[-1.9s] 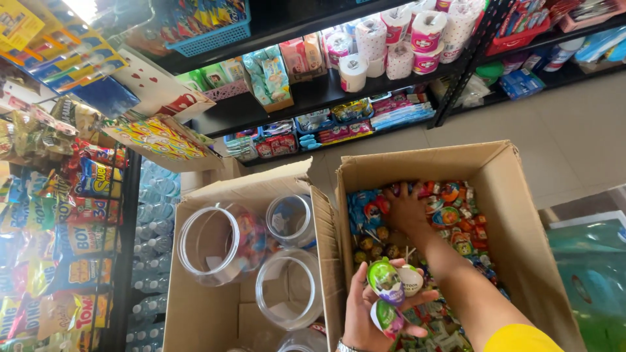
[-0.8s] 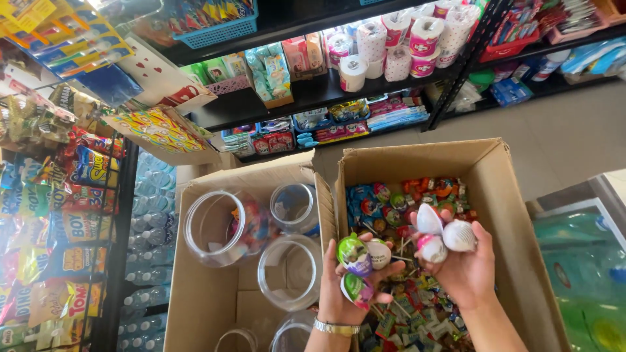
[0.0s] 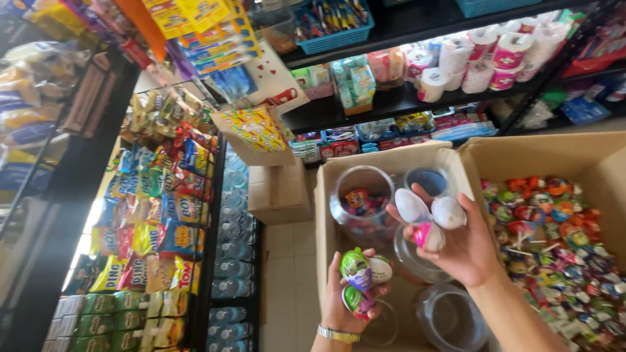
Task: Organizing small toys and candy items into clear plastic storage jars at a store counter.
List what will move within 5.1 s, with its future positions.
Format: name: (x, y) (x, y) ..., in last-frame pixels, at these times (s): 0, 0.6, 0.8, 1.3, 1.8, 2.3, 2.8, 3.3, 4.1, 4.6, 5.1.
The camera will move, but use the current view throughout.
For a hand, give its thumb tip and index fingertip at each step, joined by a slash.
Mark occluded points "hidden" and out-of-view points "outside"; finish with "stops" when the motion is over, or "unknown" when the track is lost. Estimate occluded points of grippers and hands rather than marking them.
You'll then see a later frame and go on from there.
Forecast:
green and purple toy egg: (356, 269) (348, 280) (347, 280) (342, 274) (335, 271) (339, 276) (342, 273) (342, 272) (354, 271) (392, 249) (347, 191)
white-backed toy egg: (379, 269) (377, 287) (376, 286) (370, 281) (365, 277) (368, 280) (370, 275) (384, 222) hidden hidden hidden
green and pink toy egg: (357, 301) (353, 313) (351, 312) (347, 309) (345, 305) (347, 307) (349, 304) (347, 303) (356, 309) (352, 300) (353, 296)
pink and white toy egg: (428, 237) (382, 206) (390, 192) hidden hidden hidden hidden hidden hidden hidden hidden
white toy egg: (411, 206) (395, 190) (412, 187) (382, 186) hidden hidden hidden hidden hidden hidden hidden
white and teal toy egg: (448, 212) (402, 187) (419, 184) (421, 183) (404, 202) (367, 185) hidden hidden hidden hidden hidden
left hand: (334, 255)/(371, 250) (338, 264)/(373, 267) (338, 265)/(372, 267) (332, 262)/(365, 262) (327, 258)/(360, 258) (329, 262)/(363, 261) (329, 260)/(364, 254) (330, 259)/(365, 257) (344, 266)/(372, 268) (342, 264)/(372, 257) (344, 268)/(366, 266)
right hand: (464, 193)/(414, 188) (410, 171)/(378, 170) (430, 169)/(395, 168) (438, 166)/(404, 171) (405, 190)/(396, 185) (411, 178)/(381, 180) (361, 290)/(360, 248) (386, 233)/(385, 211) (360, 287)/(354, 257) (418, 245)/(405, 245) (393, 197)/(385, 184)

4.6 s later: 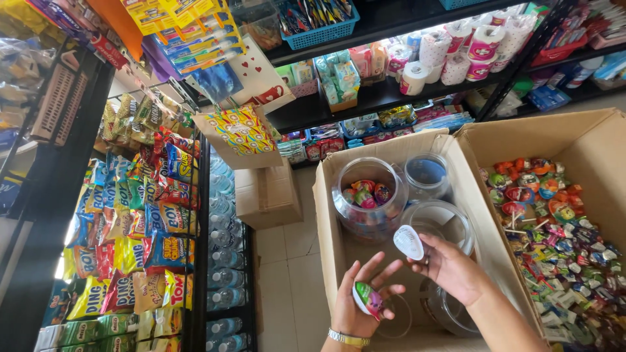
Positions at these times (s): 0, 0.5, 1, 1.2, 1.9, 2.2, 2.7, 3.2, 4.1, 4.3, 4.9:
green and purple toy egg: (409, 242) (364, 186) (364, 186) (364, 186) hidden hidden hidden hidden hidden hidden hidden
green and pink toy egg: (368, 299) (367, 295) (378, 285) (402, 257) (386, 188) hidden hidden hidden hidden hidden hidden
red and blue toy egg: hidden hidden hidden hidden hidden hidden hidden (513, 206) (578, 233) (546, 247) (531, 243)
red, white and blue toy egg: hidden hidden hidden hidden hidden hidden hidden hidden (588, 248) (561, 267) (545, 264)
left hand: (354, 263)/(383, 253) (356, 267)/(377, 263) (354, 266)/(379, 260) (354, 265)/(383, 262) (359, 269)/(384, 270) (365, 270)/(386, 269) (495, 248)/(521, 254) (541, 249)/(563, 253) (517, 232)/(542, 233) (521, 228)/(543, 226) (516, 228)/(532, 225)
right hand: (428, 237)/(414, 238) (404, 190)/(393, 178) (373, 305)/(366, 266) (403, 270)/(397, 243) (379, 194)/(382, 177) (481, 207)/(486, 198) (573, 248)/(577, 244) (498, 209)/(520, 188) (574, 253)/(570, 215) (557, 266)/(548, 223) (550, 213)/(555, 202)

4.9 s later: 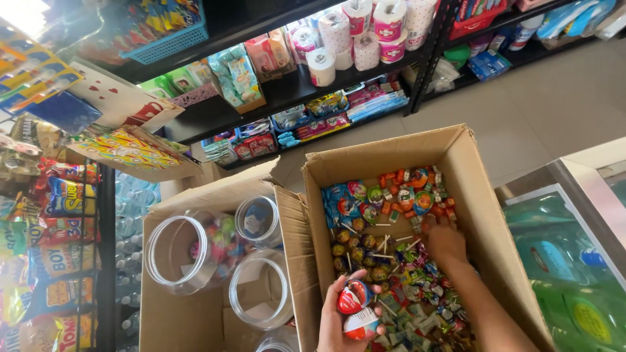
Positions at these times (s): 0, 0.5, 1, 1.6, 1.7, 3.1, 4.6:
red and blue toy egg: (354, 296) (349, 301) (352, 302) (221, 332) (190, 346) (173, 347) hidden
red, white and blue toy egg: (361, 324) (357, 327) (358, 331) outside outside outside (132, 351)
pair of blue and white toy eggs: (423, 202) (422, 198) (420, 213) (283, 294) (231, 288) (129, 277) hidden
left hand: (340, 279)/(362, 272) (335, 282)/(358, 275) (340, 282)/(364, 275) (203, 310)/(235, 304) (172, 326)/(204, 318) (161, 329)/(188, 325) (158, 329)/(188, 326)
right hand: (423, 234)/(430, 219) (411, 207)/(416, 196) (407, 213)/(420, 204) (285, 276)/(280, 272) (225, 286)/(235, 264) (118, 298)/(120, 275) outside/(128, 328)

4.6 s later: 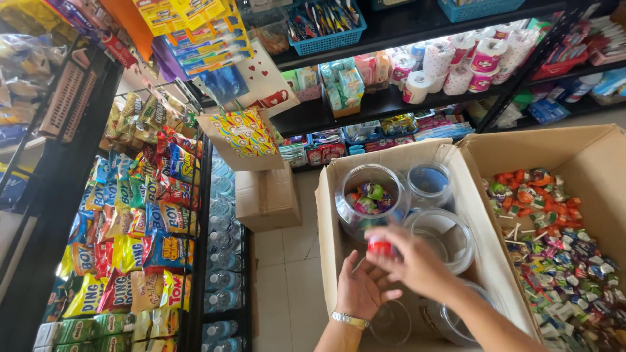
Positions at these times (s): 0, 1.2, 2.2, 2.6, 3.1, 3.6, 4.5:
pink and lime toy egg: (503, 171) (503, 171) (552, 151) (570, 186) (561, 186) (555, 186) (550, 186)
orange and blue toy egg: (489, 185) (489, 185) (543, 173) (564, 216) (561, 215) (557, 215) (551, 215)
left hand: (353, 252)/(383, 252) (528, 205)/(557, 208) (499, 201)/(511, 206) (525, 192)/(546, 190) (525, 184)/(554, 180) (519, 183)/(549, 179) (514, 182)/(544, 179)
right hand: (371, 257)/(367, 234) (491, 209)/(501, 183) (526, 180)/(536, 161) (554, 218)/(567, 187) (573, 191)/(574, 186) (520, 229)/(512, 213) (513, 202)/(513, 188)

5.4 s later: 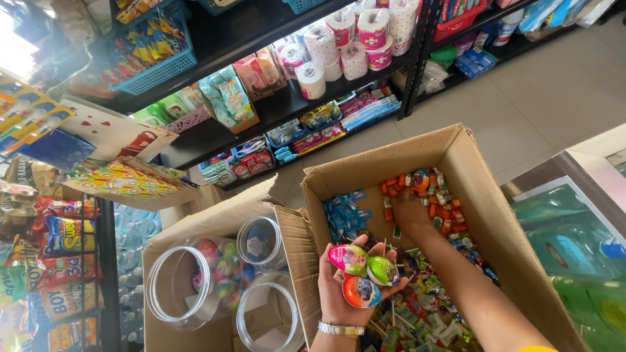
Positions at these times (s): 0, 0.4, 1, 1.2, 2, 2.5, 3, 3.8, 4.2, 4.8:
pink and lime toy egg: (347, 258) (346, 257) (343, 257) (344, 257) (352, 264) (299, 280) outside outside outside outside
orange and blue toy egg: (361, 291) (359, 291) (357, 290) (357, 290) (365, 299) (316, 324) outside outside stops
green toy egg: (382, 271) (381, 269) (379, 269) (379, 268) (389, 278) (348, 303) outside outside outside outside
handful of white and orange toy eggs: hidden (417, 201) (419, 179) (419, 178) (421, 235) (428, 293) (191, 326) (170, 321) (193, 289) (169, 292)
left hand: (326, 247)/(363, 237) (324, 246)/(361, 236) (324, 245)/(359, 238) (325, 245)/(360, 237) (329, 250)/(368, 241) (276, 262)/(321, 256) outside/(126, 339) outside/(156, 348) outside/(148, 351) outside/(153, 351)
right hand: (400, 210)/(396, 203) (403, 212)/(414, 194) (417, 194)/(406, 171) (417, 194)/(406, 173) (412, 240)/(425, 204) (456, 332)/(419, 245) (180, 344)/(185, 281) (150, 317)/(165, 292) (168, 286)/(188, 267) (161, 300)/(166, 285)

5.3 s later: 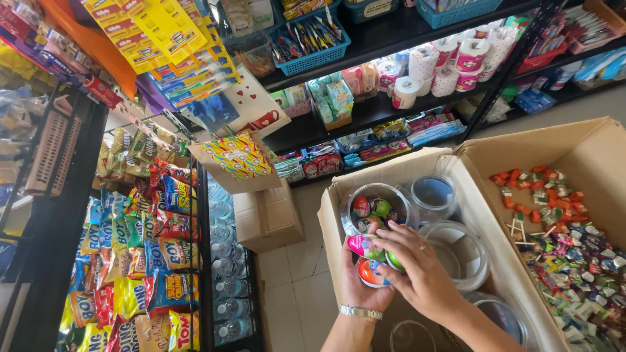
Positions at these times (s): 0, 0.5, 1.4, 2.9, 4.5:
pink and lime toy egg: (365, 246) (372, 256) (383, 248) hidden hidden
orange and blue toy egg: (373, 273) (381, 284) (386, 283) (382, 209) hidden
green toy egg: (396, 258) (413, 234) (377, 209) hidden hidden
left hand: (347, 238)/(375, 222) (352, 247)/(383, 235) (366, 246)/(397, 239) (369, 251)/(391, 246) outside
right hand: (379, 267)/(377, 239) (419, 201)/(400, 206) (382, 254)/(374, 231) (378, 228)/(380, 200) unknown

